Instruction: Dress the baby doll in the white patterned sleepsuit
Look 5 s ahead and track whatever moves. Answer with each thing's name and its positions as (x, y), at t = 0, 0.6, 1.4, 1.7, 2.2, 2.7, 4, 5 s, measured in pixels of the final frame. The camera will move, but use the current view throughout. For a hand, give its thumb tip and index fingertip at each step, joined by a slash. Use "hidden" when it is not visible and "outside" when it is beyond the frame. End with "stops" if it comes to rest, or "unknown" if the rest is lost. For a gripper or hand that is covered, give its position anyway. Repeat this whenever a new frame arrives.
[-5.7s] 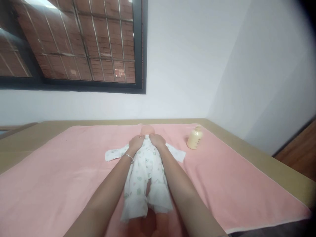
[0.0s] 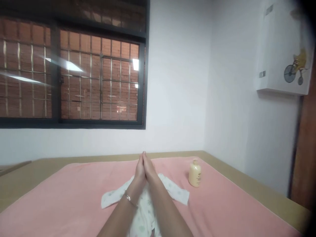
left hand: (142, 156)/(146, 153) (157, 160)/(155, 150) (132, 153)/(135, 147) (146, 155)/(147, 147) (131, 155)/(129, 146) (131, 155)/(131, 145) (164, 167)/(161, 161) (137, 179)/(138, 183)

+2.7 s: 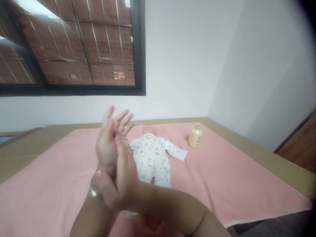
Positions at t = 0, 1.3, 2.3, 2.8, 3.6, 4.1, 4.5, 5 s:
left hand: (117, 120)/(117, 108) (160, 132)/(158, 126) (135, 142)/(137, 145) stops
right hand: (120, 155)/(109, 145) (152, 122)/(149, 117) (141, 148)/(141, 141) (141, 152)/(138, 147) (148, 141)/(149, 137) (147, 142)/(148, 136) (139, 145)/(138, 141) (138, 148)/(137, 144)

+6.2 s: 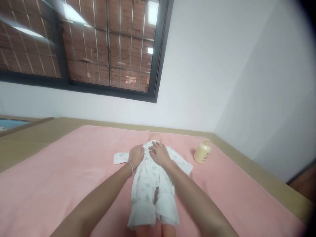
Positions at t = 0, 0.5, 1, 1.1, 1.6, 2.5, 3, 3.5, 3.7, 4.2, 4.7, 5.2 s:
left hand: (143, 148)/(144, 149) (143, 148)/(144, 149) (143, 148)/(145, 149) (143, 148)/(144, 148) (143, 148)/(144, 148) (143, 147)/(144, 149) (151, 140)/(149, 143) (154, 141)/(150, 145) stops
right hand: (151, 151)/(149, 149) (147, 156)/(147, 151) (149, 155)/(147, 150) (148, 154)/(145, 151) (147, 154)/(145, 150) (154, 150)/(154, 144) (161, 142)/(161, 144) (155, 139)/(158, 144) stops

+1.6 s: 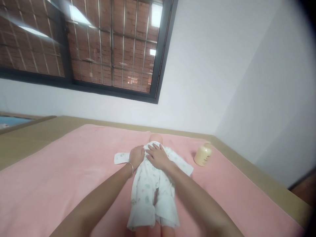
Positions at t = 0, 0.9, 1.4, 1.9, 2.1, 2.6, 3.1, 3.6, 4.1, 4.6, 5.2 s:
left hand: (144, 148)/(145, 148) (144, 148)/(145, 150) (152, 141)/(150, 144) (154, 142)/(150, 146) (154, 142)/(151, 145) (155, 141)/(152, 146) stops
right hand: (148, 154)/(146, 150) (155, 151)/(155, 145) (161, 143)/(162, 145) (156, 140)/(159, 144) stops

